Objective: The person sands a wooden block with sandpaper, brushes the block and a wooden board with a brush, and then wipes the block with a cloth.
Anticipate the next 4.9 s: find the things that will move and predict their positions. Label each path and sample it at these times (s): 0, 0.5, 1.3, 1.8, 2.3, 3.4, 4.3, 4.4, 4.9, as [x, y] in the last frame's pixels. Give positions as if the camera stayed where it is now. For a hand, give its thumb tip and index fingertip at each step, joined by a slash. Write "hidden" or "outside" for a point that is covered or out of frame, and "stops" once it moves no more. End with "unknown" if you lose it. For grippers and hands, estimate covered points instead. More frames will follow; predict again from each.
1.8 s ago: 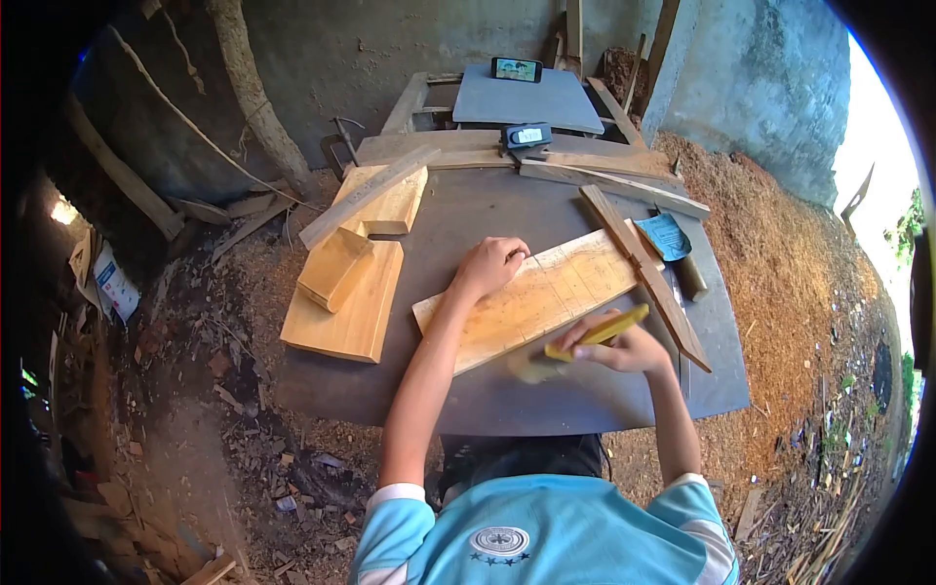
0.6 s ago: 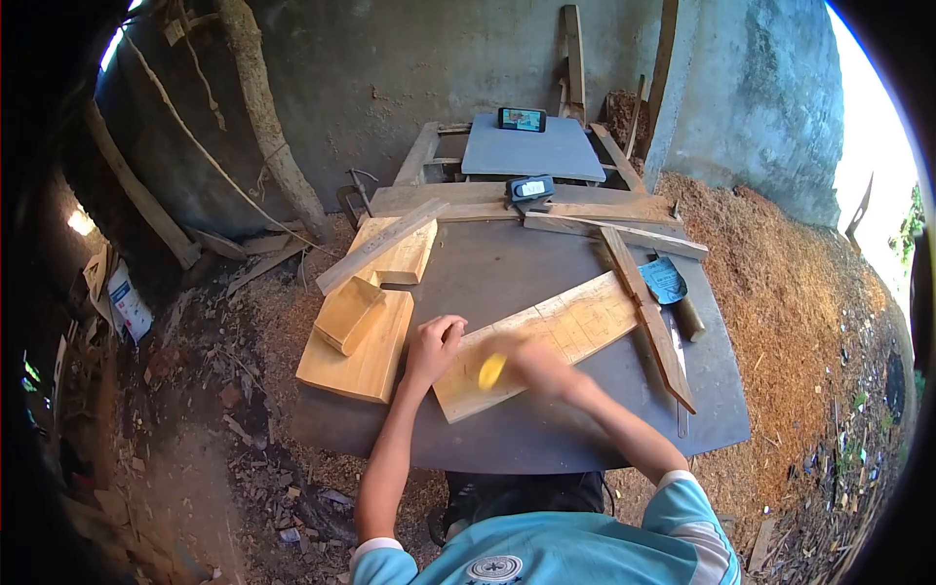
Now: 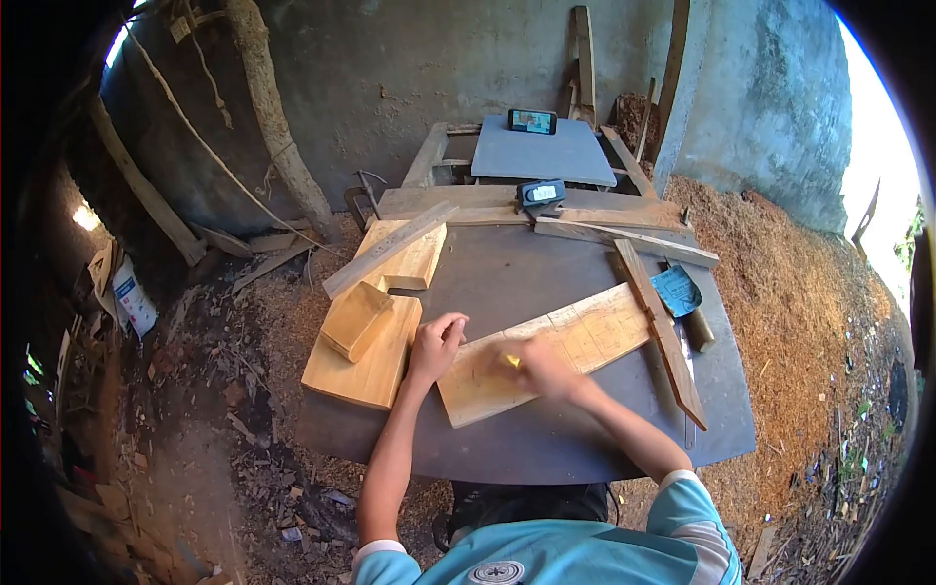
yellow-handled paintbrush: [509, 361] [496, 375] [516, 344] [501, 327] [478, 355] [446, 399] [432, 334] [462, 399] [448, 406]
left hand: [462, 322]/[465, 321] [460, 320]/[465, 320] [512, 381]/[511, 323] [485, 349]/[475, 318] [468, 371]/[463, 347] [464, 383]/[467, 365] [449, 351]/[452, 334] [470, 395]/[479, 378] [463, 414]/[470, 394]
right hand: [512, 375]/[493, 359] [502, 381]/[486, 367] [508, 361]/[504, 358] [526, 316]/[513, 297] [543, 303]/[521, 309] [530, 318]/[518, 323] stops

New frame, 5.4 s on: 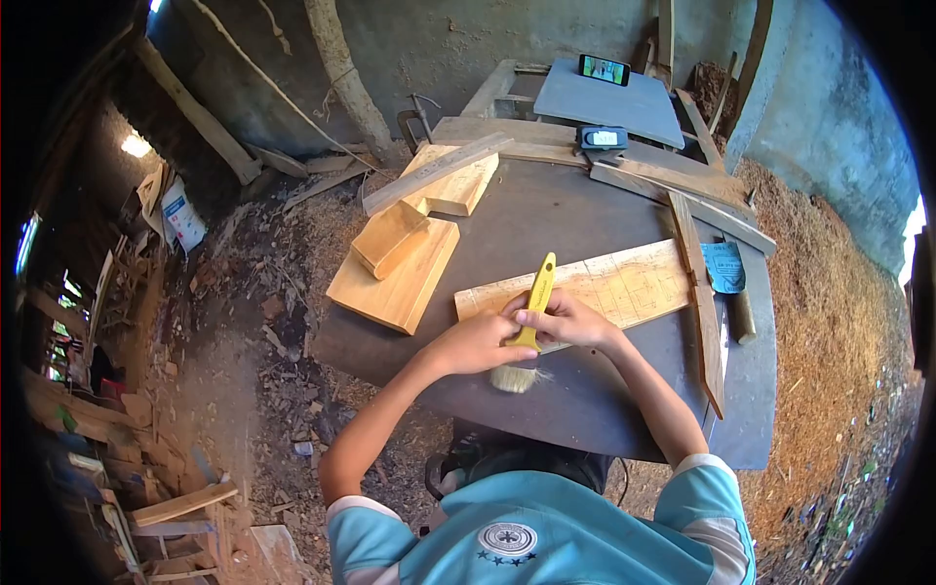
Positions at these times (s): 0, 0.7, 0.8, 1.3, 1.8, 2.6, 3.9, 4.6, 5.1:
yellow-handled paintbrush: [531, 319] [517, 317] [587, 249] [577, 255] [516, 267] [539, 280] [692, 267] [679, 231] hidden
long pale wooden board: [575, 300] [575, 300] [575, 300] [575, 300] [575, 300] [575, 300] [575, 301] [585, 279] hidden
left hand: [526, 353]/[520, 334] [478, 296]/[488, 281] [477, 295]/[487, 281] [473, 294]/[482, 276] [467, 297]/[470, 265] [467, 301]/[476, 264] [494, 357]/[503, 287] [555, 406]/[585, 360] [511, 272]/[511, 270]
right hand: [523, 313]/[515, 314] [514, 322]/[509, 313] [583, 255]/[578, 252] [572, 255]/[569, 253] [505, 271]/[508, 267] [533, 275]/[535, 277] [679, 273]/[681, 264] [658, 244]/[656, 239] [642, 296]/[631, 293]

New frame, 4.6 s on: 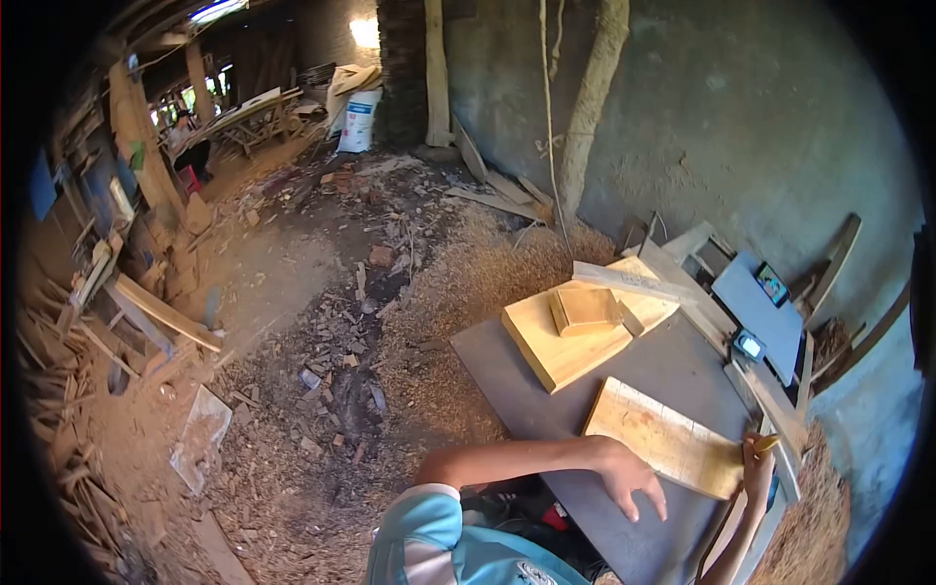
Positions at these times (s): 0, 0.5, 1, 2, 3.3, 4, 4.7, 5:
yellow-handled paintbrush: [760, 446] hidden hidden [681, 429] [695, 478] [711, 485] [710, 466] [714, 456]
small wooden block: [585, 309] [585, 309] [585, 309] [585, 309] [591, 317] [635, 354] [661, 399] [661, 399]
left hand: [628, 514]/[662, 495] [647, 401]/[645, 399] [645, 399]/[643, 400] [646, 396]/[645, 395] [612, 333]/[615, 295] [644, 362]/[659, 339] [665, 426]/[680, 398] [665, 425]/[682, 396]
right hand: [743, 447]/[742, 442] [714, 475]/[710, 469] [679, 485]/[669, 483] [674, 450]/[667, 433] [680, 484]/[697, 461] [709, 479]/[712, 469] [705, 452]/[700, 446] [711, 444]/[704, 440]

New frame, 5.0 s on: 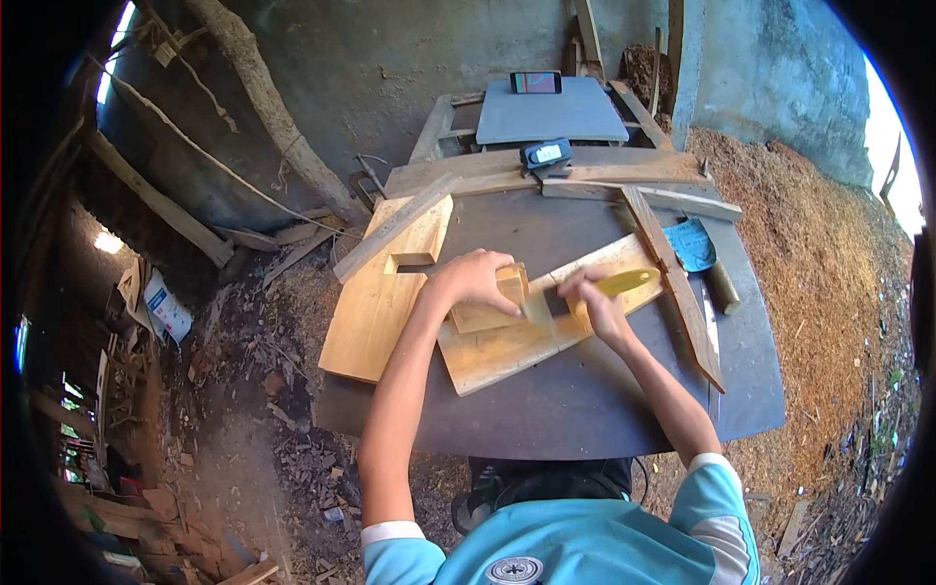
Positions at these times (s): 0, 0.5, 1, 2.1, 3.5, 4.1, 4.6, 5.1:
yellow-handled paintbrush: [588, 292] [581, 279] [584, 283] [585, 254] stops
small wooden block: [488, 298] [487, 298] [487, 298] [497, 308] [497, 322] [487, 311] [533, 286] [525, 302]
blue sandpaper sheet: [690, 246] [690, 246] [690, 246] [688, 239] [545, 320] [572, 271] [557, 247] [533, 274]
left hand: [513, 316]/[509, 272] [514, 314]/[508, 278] [515, 312]/[506, 279] [527, 320]/[511, 277] [528, 298]/[515, 275] [495, 303]/[487, 272] [544, 306]/[520, 281] [544, 311]/[532, 289]
right hand: [572, 288]/[561, 292] [572, 278]/[562, 283] [565, 283]/[559, 288] [665, 249]/[671, 240] [535, 345]/[540, 270] [570, 298]/[567, 291] [562, 293]/[533, 250] [572, 299]/[528, 278]

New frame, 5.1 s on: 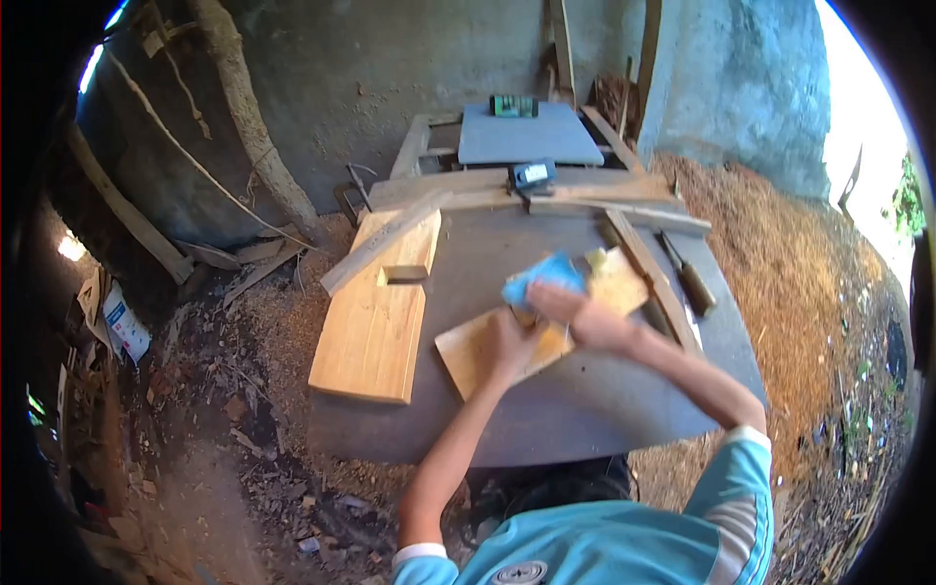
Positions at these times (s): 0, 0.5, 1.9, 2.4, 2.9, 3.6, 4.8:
small wooden block: [529, 310] [520, 331] [522, 298] [524, 303] [523, 305] [529, 300] [543, 314]
blue sandpaper sheet: [544, 281] [528, 295] [533, 257] [531, 259] [536, 269] [545, 260] [531, 272]
left hand: [548, 318]/[534, 298] [545, 318]/[536, 305] [545, 320]/[514, 278] [537, 327]/[521, 286] [536, 331]/[527, 295] [542, 328]/[529, 297] [552, 336]/[539, 288]
right hand: [575, 305]/[536, 286] [565, 339]/[518, 311] [557, 289]/[516, 257] [557, 298]/[515, 265] [562, 306]/[529, 277] [556, 303]/[527, 288] [565, 309]/[523, 293]

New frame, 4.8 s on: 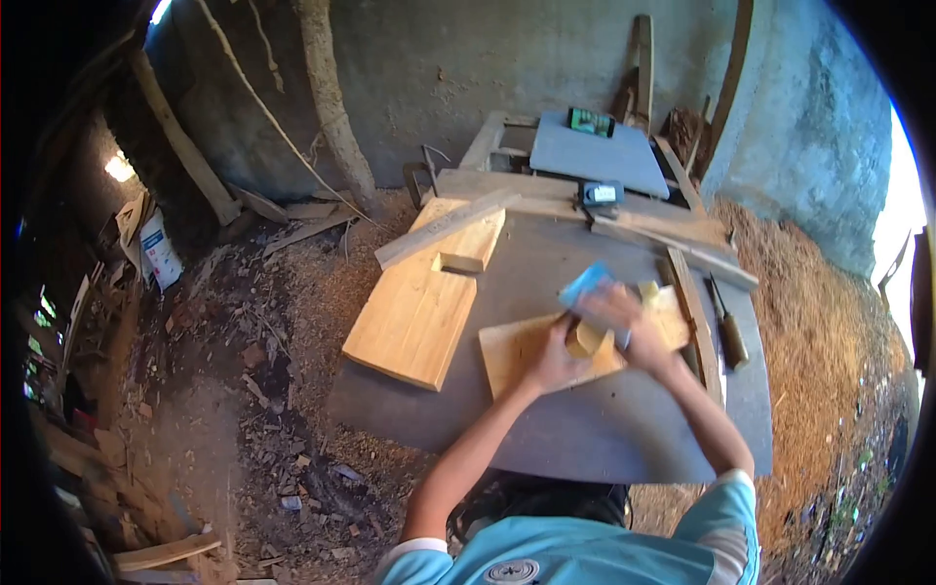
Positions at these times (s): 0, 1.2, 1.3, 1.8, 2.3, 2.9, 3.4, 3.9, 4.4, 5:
blue sandpaper sheet: [588, 290] [611, 268] [612, 268] [614, 272] [614, 271] [615, 276] [592, 306] [601, 278] [578, 329] [611, 291]
right hand: [611, 333]/[576, 308] [609, 307]/[600, 268] [611, 307]/[601, 268] [611, 309]/[602, 269] [612, 311]/[603, 269] [609, 317]/[599, 275] [588, 353]/[572, 317] [605, 331]/[595, 290] [595, 355]/[569, 328] [610, 337]/[594, 298]

